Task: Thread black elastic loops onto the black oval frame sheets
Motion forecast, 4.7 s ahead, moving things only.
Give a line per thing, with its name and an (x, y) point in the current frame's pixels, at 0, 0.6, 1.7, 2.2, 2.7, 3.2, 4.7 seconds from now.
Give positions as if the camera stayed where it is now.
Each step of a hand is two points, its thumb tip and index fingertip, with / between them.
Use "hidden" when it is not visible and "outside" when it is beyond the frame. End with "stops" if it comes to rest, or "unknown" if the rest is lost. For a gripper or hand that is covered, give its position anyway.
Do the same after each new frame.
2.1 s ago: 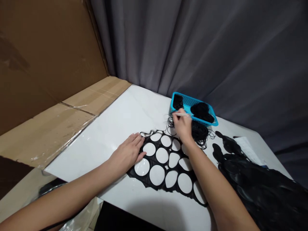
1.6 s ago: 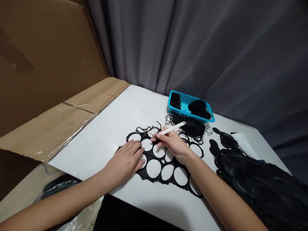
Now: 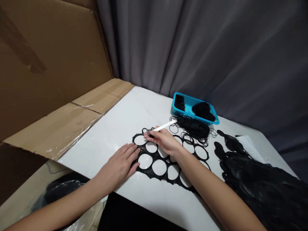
white craft knife: (163, 127) (151, 140) (160, 159) (157, 176) (173, 133) (148, 144) (174, 133)
bunch of black elastic loops: hidden hidden (151, 153) (150, 155) (164, 137) hidden (164, 120)
left hand: (140, 163)/(142, 151) (138, 164)/(141, 152) (138, 186)/(143, 173) (138, 186)/(144, 175) (137, 184)/(145, 175) (129, 181)/(137, 172) (125, 181)/(134, 172)
right hand: (148, 132)/(152, 134) (139, 145)/(143, 148) (146, 166)/(151, 169) (145, 173)/(145, 179) (159, 134)/(165, 139) (134, 155)/(140, 156) (164, 130)/(164, 135)

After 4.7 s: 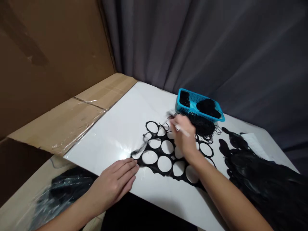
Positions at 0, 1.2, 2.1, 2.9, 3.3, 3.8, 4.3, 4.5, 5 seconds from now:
white craft knife: (182, 130) (236, 151) (244, 152) (230, 146) (232, 147) (234, 149) (228, 149) (228, 145) (265, 81)
black sheet with open oval holes: (172, 156) (171, 144) (171, 144) (171, 144) (171, 144) (171, 144) (171, 144) (171, 144) (175, 145)
bunch of black elastic loops: (172, 116) (205, 151) (208, 150) (203, 144) (203, 144) (202, 147) (196, 145) (194, 143) (223, 95)
left hand: (133, 176)/(141, 168) (209, 154)/(202, 154) (200, 138)/(202, 147) (188, 126)/(203, 139) (201, 136)/(201, 141) (203, 147)/(201, 145) (201, 145)/(192, 145) (200, 151)/(190, 145) (178, 142)/(183, 135)
right hand: (172, 127)/(171, 131) (209, 147)/(213, 153) (225, 159)/(227, 161) (216, 145)/(217, 148) (216, 147)/(218, 152) (218, 149)/(218, 153) (212, 152)/(209, 153) (212, 149)/(209, 150) (229, 87)/(235, 90)

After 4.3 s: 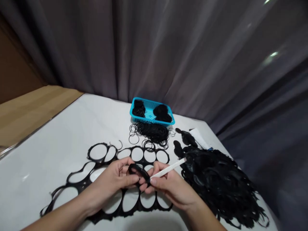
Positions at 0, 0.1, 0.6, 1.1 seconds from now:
white craft knife: (168, 169) (168, 165) (189, 94) hidden
black sheet with open oval holes: (111, 183) (111, 183) (130, 171) (129, 170)
bunch of black elastic loops: (140, 174) (138, 172) (165, 108) hidden
left hand: (144, 174)/(139, 172) (142, 183)/(137, 173) (133, 167)/(138, 155) (130, 166)/(135, 163)
right hand: (152, 183)/(155, 178) (150, 179)/(155, 174) (167, 100)/(173, 102) unknown

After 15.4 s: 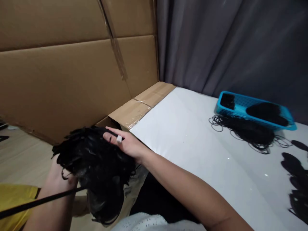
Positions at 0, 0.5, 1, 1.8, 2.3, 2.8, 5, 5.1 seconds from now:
white craft knife: (117, 138) (149, 122) (169, 112) (174, 97) (217, 106) (255, 189) outside outside
thick stack of black sheets: (95, 168) (136, 122) (154, 101) (152, 93) stops
black sheet with film-filled ovals: hidden hidden hidden (177, 93) (188, 96) (210, 140) (239, 110) (225, 123)

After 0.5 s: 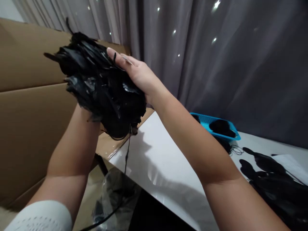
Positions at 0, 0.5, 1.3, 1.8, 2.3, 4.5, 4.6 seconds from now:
white craft knife: (131, 151) (151, 138) (155, 122) (185, 131) (230, 207) (239, 95) (247, 118)
thick stack of black sheets: (119, 152) (138, 127) (135, 121) stops
black sheet with film-filled ovals: hidden hidden (157, 118) (163, 123) (188, 160) (193, 137) (189, 146)

